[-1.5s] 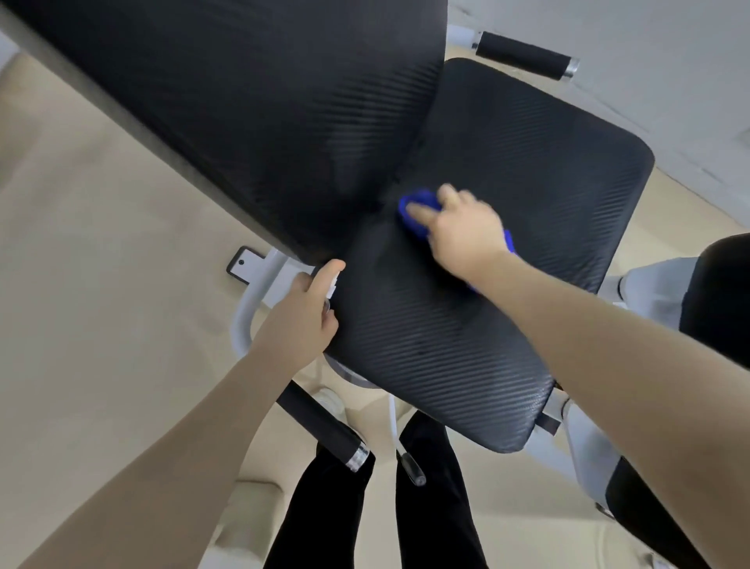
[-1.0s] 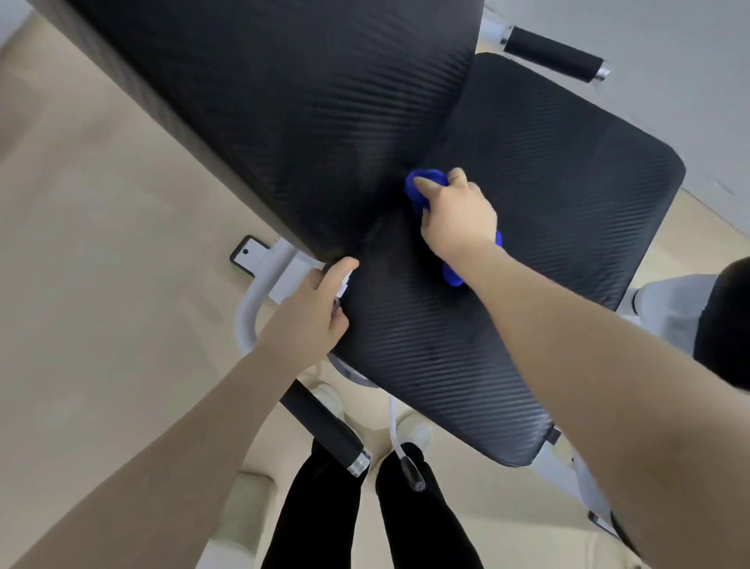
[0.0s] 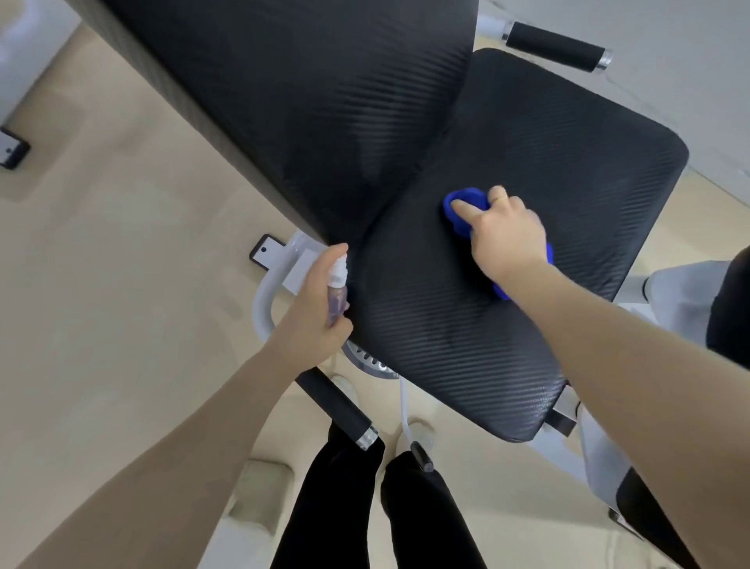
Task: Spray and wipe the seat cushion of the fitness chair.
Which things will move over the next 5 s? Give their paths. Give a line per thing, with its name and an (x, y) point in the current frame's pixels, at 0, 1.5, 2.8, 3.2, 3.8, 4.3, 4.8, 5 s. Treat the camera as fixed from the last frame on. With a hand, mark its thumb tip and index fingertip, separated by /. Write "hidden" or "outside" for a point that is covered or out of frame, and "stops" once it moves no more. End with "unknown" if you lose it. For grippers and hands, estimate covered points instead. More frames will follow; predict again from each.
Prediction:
blue cleaning cloth: (469, 209) (521, 299) (404, 295) (360, 283) (343, 266) (351, 278) (396, 297) (392, 312)
small clear spray bottle: (336, 292) (411, 375) (305, 313) (301, 309) (248, 311) (250, 346) (268, 359) (260, 379)
left hand: (342, 314)/(350, 251) (419, 336)/(429, 321) (331, 316)/(312, 292) (329, 314)/(309, 304) (264, 318)/(262, 302) (262, 349)/(241, 322) (276, 366)/(282, 327) (268, 379)/(261, 342)
right hand: (478, 225)/(461, 196) (528, 324)/(512, 296) (419, 311)/(395, 278) (371, 296)/(348, 273) (359, 282)/(333, 251) (363, 299)/(342, 268) (413, 324)/(391, 294) (413, 337)/(387, 302)

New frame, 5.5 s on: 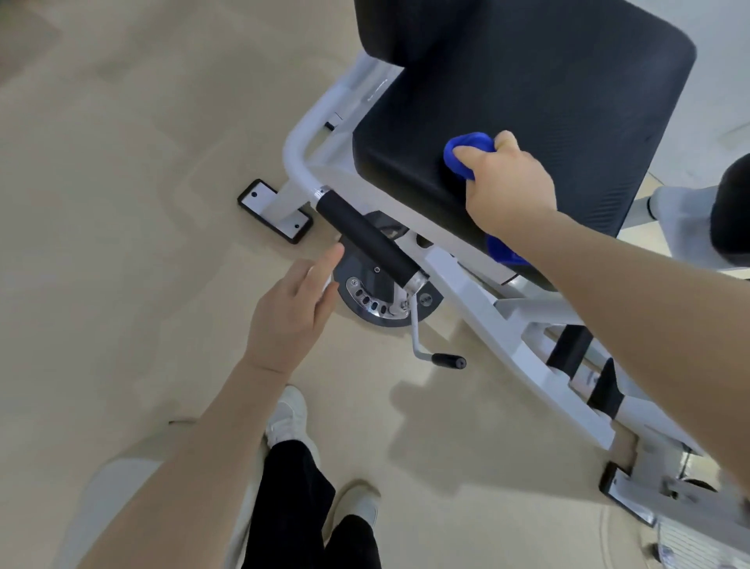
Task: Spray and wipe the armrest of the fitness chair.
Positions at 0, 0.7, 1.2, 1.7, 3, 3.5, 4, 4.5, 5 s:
blue cleaning cloth: (471, 155) (399, 202) (411, 219) (410, 221) (387, 249) (373, 249) (384, 251) (338, 211) (342, 212)
small clear spray bottle: (327, 282) (326, 269) (329, 269) (327, 269) (287, 230) (292, 211) (298, 214) (289, 194) (281, 183)
left hand: (330, 282)/(332, 238) (338, 270)/(329, 244) (342, 274)/(340, 230) (335, 273)/(339, 239) (296, 231)/(281, 206) (301, 217)/(303, 194) (310, 218)/(314, 209) (297, 198)/(300, 180) (287, 192)/(293, 168)
right hand: (483, 179)/(467, 157) (402, 204)/(385, 190) (413, 216)/(391, 193) (412, 220)/(394, 195) (390, 271)/(368, 242) (390, 284)/(366, 255) (382, 266)/(368, 240) (344, 232)/(351, 192) (359, 241)/(340, 203)

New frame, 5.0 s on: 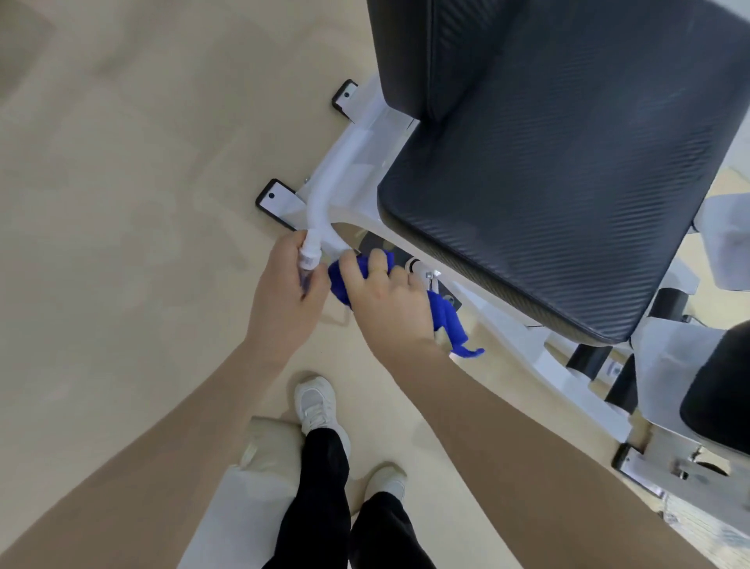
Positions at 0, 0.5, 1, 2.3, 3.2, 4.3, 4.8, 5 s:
blue cleaning cloth: (369, 275) (459, 355) (369, 294) (660, 162) (658, 109) outside outside outside
small clear spray bottle: (309, 260) (326, 295) (324, 259) (604, 177) (704, 32) outside outside outside
left hand: (316, 267)/(321, 247) (334, 303)/(338, 291) (331, 267)/(342, 247) (608, 186)/(616, 162) (710, 42)/outside outside outside outside
right hand: (387, 305)/(367, 264) (417, 352)/(423, 331) (394, 304)/(373, 252) (680, 193)/(644, 162) (670, 148)/(658, 113) outside outside outside

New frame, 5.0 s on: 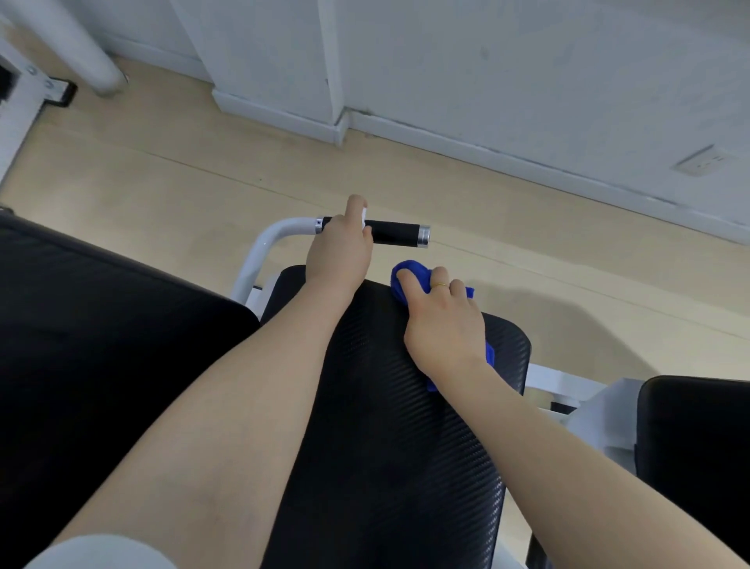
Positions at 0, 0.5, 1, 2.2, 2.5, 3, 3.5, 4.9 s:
blue cleaning cloth: (416, 279) (332, 224) (307, 207) (343, 229) (341, 239) (368, 243) (386, 239) (449, 354)
small clear spray bottle: (364, 219) (297, 239) (290, 243) (290, 244) (291, 245) (292, 245) (294, 244) (315, 291)
left hand: (359, 224)/(356, 213) (298, 250)/(285, 237) (292, 248)/(281, 241) (293, 250)/(283, 244) (292, 250)/(285, 243) (294, 251)/(284, 246) (293, 250)/(284, 246) (321, 292)/(308, 269)
right hand: (420, 306)/(409, 269) (323, 247)/(314, 219) (315, 228)/(305, 208) (328, 229)/(331, 207) (336, 201)/(346, 194) (396, 244)/(394, 217) (395, 236)/(399, 221) (404, 433)/(402, 409)

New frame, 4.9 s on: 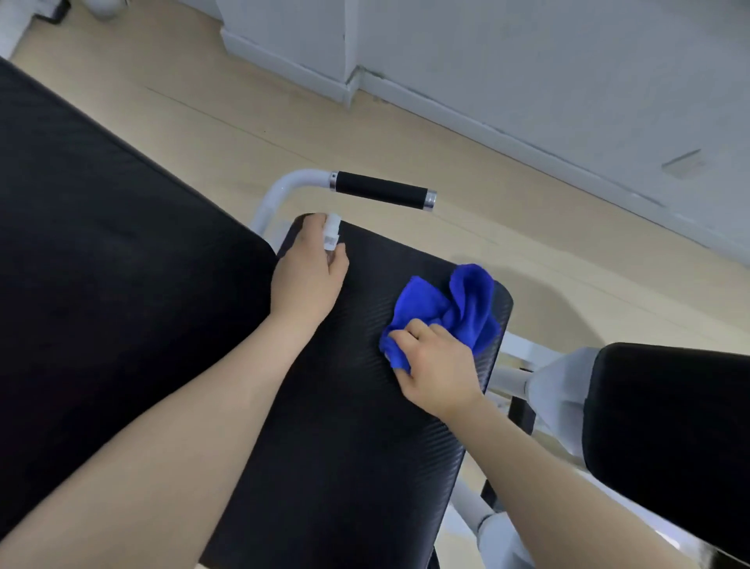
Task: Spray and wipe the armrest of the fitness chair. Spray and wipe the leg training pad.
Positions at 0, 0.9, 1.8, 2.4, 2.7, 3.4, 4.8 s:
blue cleaning cloth: (443, 309) outside outside outside outside outside outside
small clear spray bottle: (332, 238) (520, 513) outside outside outside outside (541, 564)
left hand: (338, 240)/(327, 218) (521, 527)/(539, 495) outside outside outside outside outside
right hand: (397, 372)/(397, 352) outside outside outside outside outside outside

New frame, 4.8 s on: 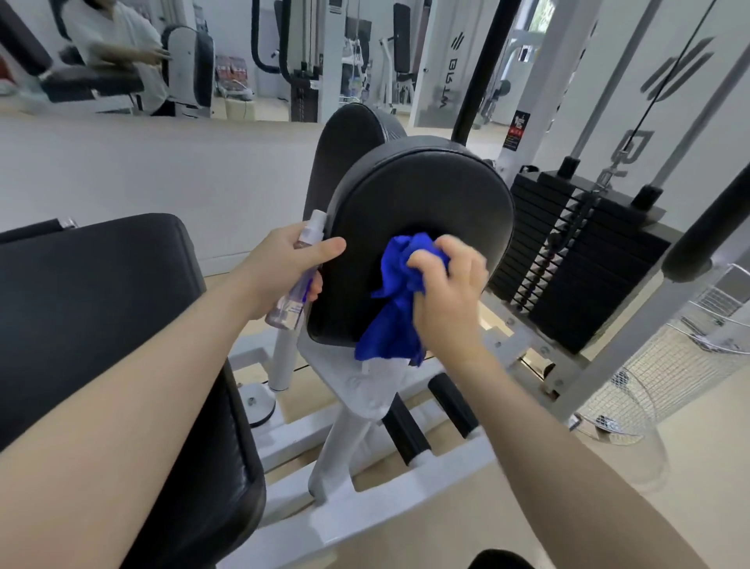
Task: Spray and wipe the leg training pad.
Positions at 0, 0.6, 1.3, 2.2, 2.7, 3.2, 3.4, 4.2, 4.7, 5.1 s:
blue cleaning cloth: (401, 293) (426, 244) (348, 200) (480, 226) (475, 228) (485, 247) (483, 254) (457, 256) (355, 251) (389, 241)
left hand: (342, 238)/(331, 251) (335, 231)/(335, 209) (326, 244)/(336, 230) (335, 234)/(336, 216) (334, 232)/(336, 223) (347, 243)/(338, 211) (344, 243)/(336, 212) (341, 243)/(330, 213) (336, 244)/(340, 215) (339, 234)/(341, 213)
right hand: (426, 276)/(415, 256) (457, 227)/(439, 208) (374, 197)/(350, 176) (508, 170)/(500, 152) (506, 164)/(494, 149) (511, 193)/(495, 195) (517, 206)/(505, 204) (464, 241)/(484, 227) (359, 264)/(345, 242) (394, 239)/(387, 224)

